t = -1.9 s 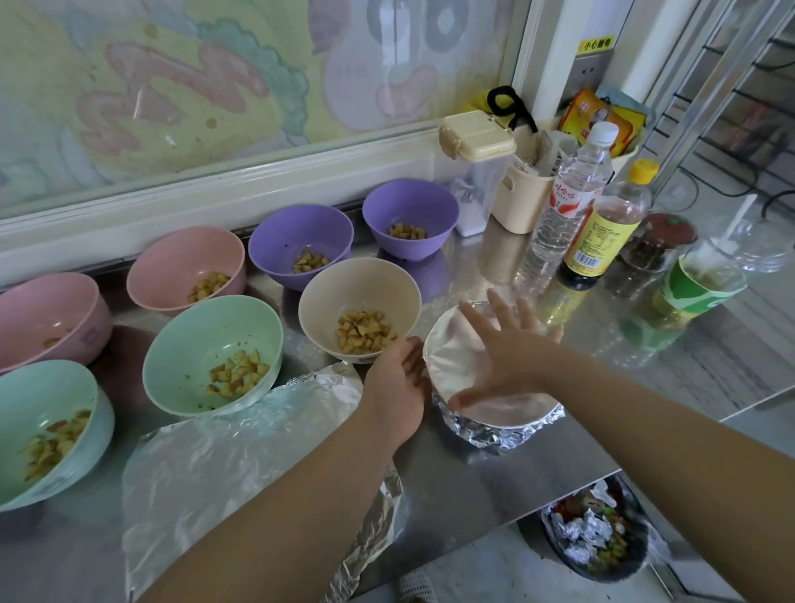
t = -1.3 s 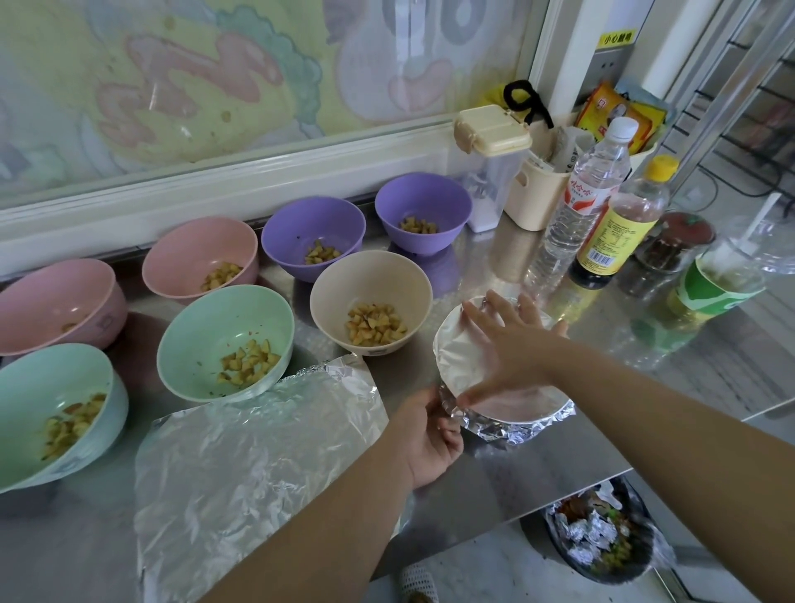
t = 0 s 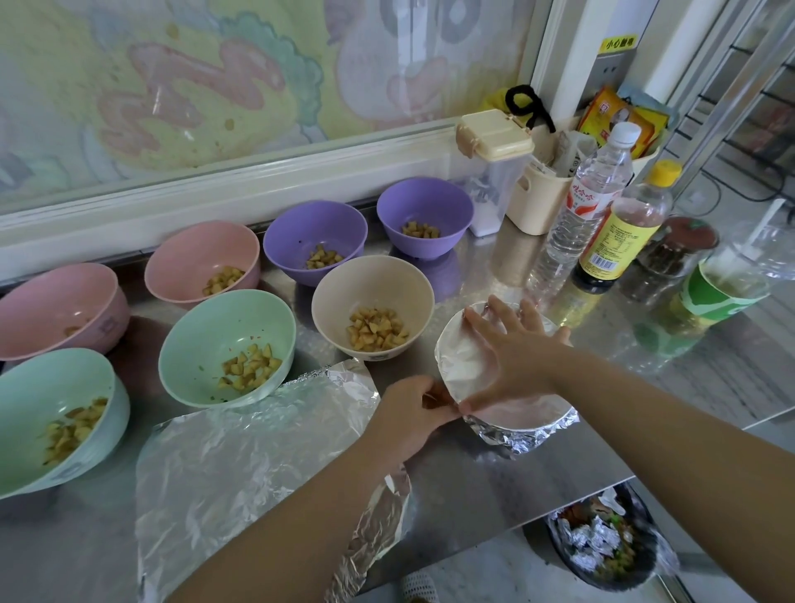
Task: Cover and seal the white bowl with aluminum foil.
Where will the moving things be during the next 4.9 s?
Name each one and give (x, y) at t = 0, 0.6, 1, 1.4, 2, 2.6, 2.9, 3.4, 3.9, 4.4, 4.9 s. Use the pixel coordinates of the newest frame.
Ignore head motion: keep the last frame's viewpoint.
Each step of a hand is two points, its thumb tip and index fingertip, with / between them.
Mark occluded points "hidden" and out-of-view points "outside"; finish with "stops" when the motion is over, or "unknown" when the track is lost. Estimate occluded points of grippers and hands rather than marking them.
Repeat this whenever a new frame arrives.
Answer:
left hand: (466, 412)/(452, 408) (462, 411)/(439, 374) (451, 386)/(439, 368) (451, 384)/(455, 400) (469, 409)/(476, 414) (480, 428)/(470, 415) (465, 420)/(455, 405) (479, 417)/(477, 414) (487, 412)/(497, 398) (437, 359)/(495, 355) (435, 348)/(499, 344)
right hand: (461, 417)/(468, 311) (460, 417)/(467, 309) (455, 395)/(488, 303) (465, 403)/(466, 308) (462, 406)/(467, 308) (463, 406)/(467, 308) (463, 406)/(468, 307) (462, 405)/(468, 307) (460, 405)/(468, 307) (460, 404)/(467, 306) (454, 396)/(468, 303)

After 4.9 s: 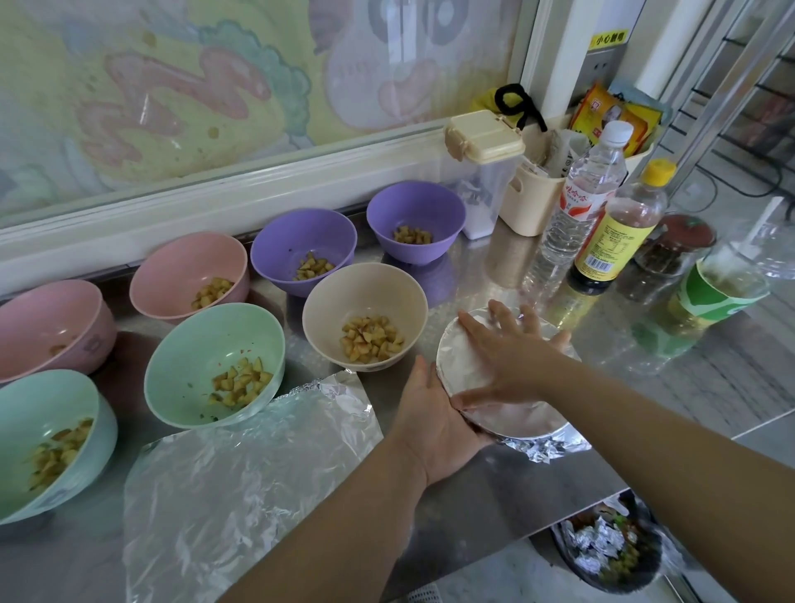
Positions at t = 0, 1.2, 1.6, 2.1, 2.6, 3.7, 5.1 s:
left hand: (428, 359)/(494, 353) (458, 419)/(473, 418) (451, 414)/(463, 414) (460, 438)/(462, 426) (460, 422)/(458, 421) (457, 416)/(469, 406) (435, 323)/(463, 345)
right hand: (448, 408)/(462, 310) (460, 426)/(462, 317) (462, 425)/(462, 318) (461, 426)/(462, 318) (460, 425)/(462, 318) (459, 424)/(461, 318) (441, 402)/(480, 314)

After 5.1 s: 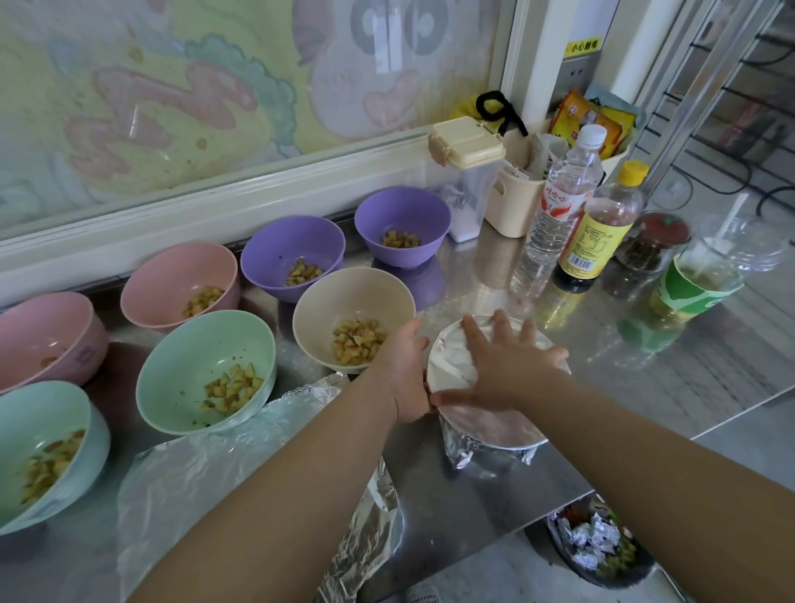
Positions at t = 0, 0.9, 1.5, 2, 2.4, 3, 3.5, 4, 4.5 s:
left hand: (423, 323)/(451, 345) (438, 409)/(453, 430) (449, 431)/(451, 405) (457, 422)/(447, 381) (475, 420)/(451, 376) (471, 444)/(448, 364) (480, 454)/(456, 368) (455, 437)/(437, 364) (426, 407)/(429, 386)
right hand: (430, 402)/(467, 315) (440, 428)/(443, 322) (439, 429)/(442, 322) (441, 428)/(442, 322) (441, 428)/(443, 322) (438, 427)/(442, 321) (439, 428)/(442, 321) (425, 400)/(464, 313) (434, 430)/(444, 320)

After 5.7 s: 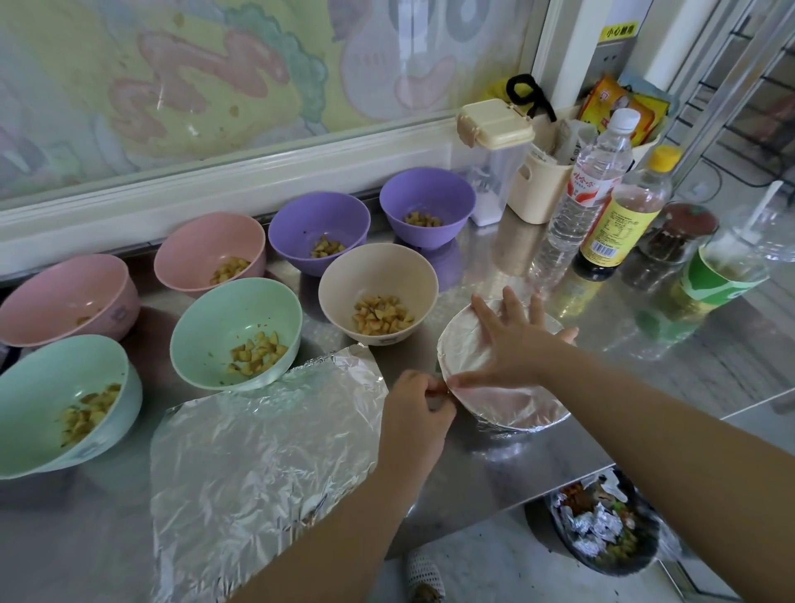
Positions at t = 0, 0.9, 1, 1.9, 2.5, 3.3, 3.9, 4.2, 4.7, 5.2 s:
foil-covered white bowl: (506, 368) (510, 364) (516, 357) (509, 352) (509, 352) (507, 354) (507, 353) (510, 349) (509, 349) (505, 340)
left hand: (446, 402)/(444, 399) (447, 406)/(472, 375) (447, 389)/(474, 363) (452, 377)/(453, 371) (442, 370)/(453, 357) (453, 371)/(480, 368) (449, 335)/(472, 368) (441, 360)/(457, 369) (439, 330)/(495, 338) (424, 312)/(451, 320)
right hand: (448, 390)/(474, 299) (445, 368)/(490, 291) (453, 348)/(508, 285) (465, 397)/(483, 295) (464, 398)/(485, 293) (454, 392)/(489, 294) (453, 391)/(490, 293) (455, 365)/(506, 281) (451, 375)/(477, 286) (464, 331)/(516, 282)

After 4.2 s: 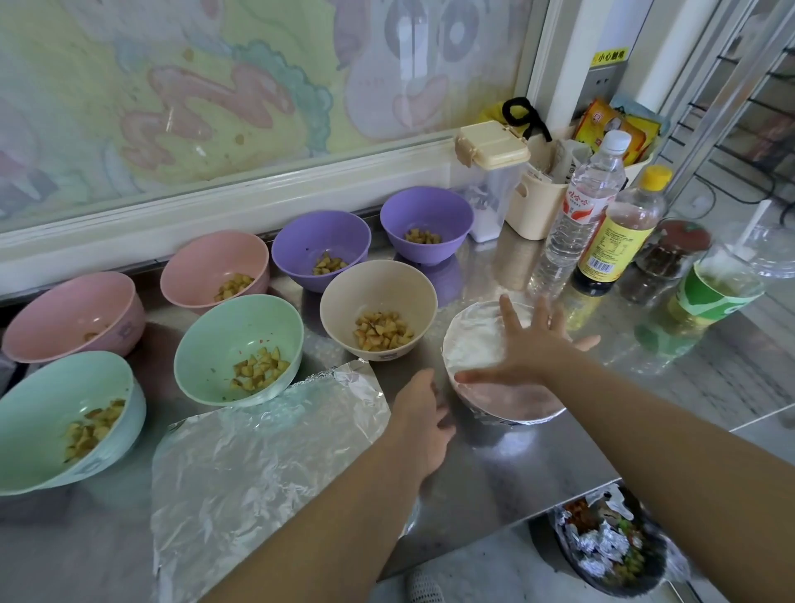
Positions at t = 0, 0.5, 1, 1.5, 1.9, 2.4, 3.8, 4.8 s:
foil-covered white bowl: (508, 364) (507, 363) (504, 355) (497, 352) (504, 357) (514, 359) (511, 336) (516, 320)
left hand: (440, 376)/(456, 384) (438, 346)/(493, 354) (422, 328)/(449, 336) (443, 327)/(466, 323) (446, 343)/(460, 340) (456, 339)/(483, 338) (464, 322)/(497, 335) (487, 370)/(492, 351)
right hand: (454, 381)/(504, 297) (450, 391)/(476, 302) (463, 347)/(515, 297) (463, 359)/(511, 300) (485, 343)/(537, 288) (496, 346)/(542, 314) (482, 322)/(520, 276) (521, 362)/(517, 366)

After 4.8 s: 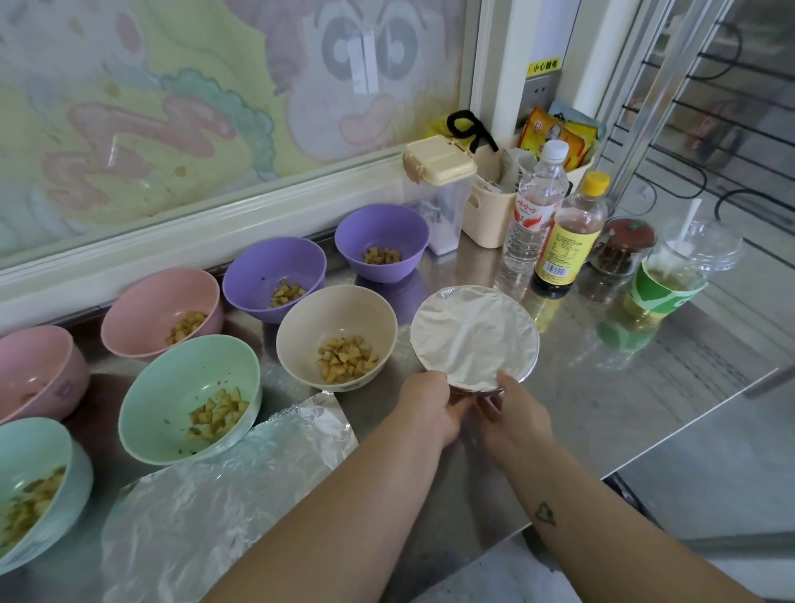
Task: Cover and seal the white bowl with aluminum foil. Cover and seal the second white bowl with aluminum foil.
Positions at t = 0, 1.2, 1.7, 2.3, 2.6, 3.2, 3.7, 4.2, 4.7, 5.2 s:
foil-covered white bowl: (475, 339) (456, 302) stops
aluminum foil sheet: (226, 509) (226, 509) (210, 584) outside outside (290, 421) (262, 401) (242, 427) (264, 417) (311, 450)
off-white bowl with diced food: (337, 338) (337, 338) (337, 338) (337, 338) (337, 338) (360, 338) (374, 337) (404, 364) (438, 423) (460, 453)
left hand: (453, 390)/(458, 369) (347, 438)/(354, 429) (321, 520)/(293, 457) (286, 516)/(228, 455) (247, 474)/(197, 381) (259, 315)/(260, 300) (232, 335)/(230, 332) (206, 336)/(197, 314) (198, 332)/(198, 322) (263, 362)/(247, 343)
right hand: (487, 377)/(484, 381) (372, 415)/(372, 425) (330, 466)/(342, 442) (286, 495)/(288, 502) (276, 472)/(290, 462) (355, 268)/(372, 288) (364, 293)/(380, 302) (388, 296)/(389, 303) (426, 328)/(432, 338) (452, 361)/(463, 372)

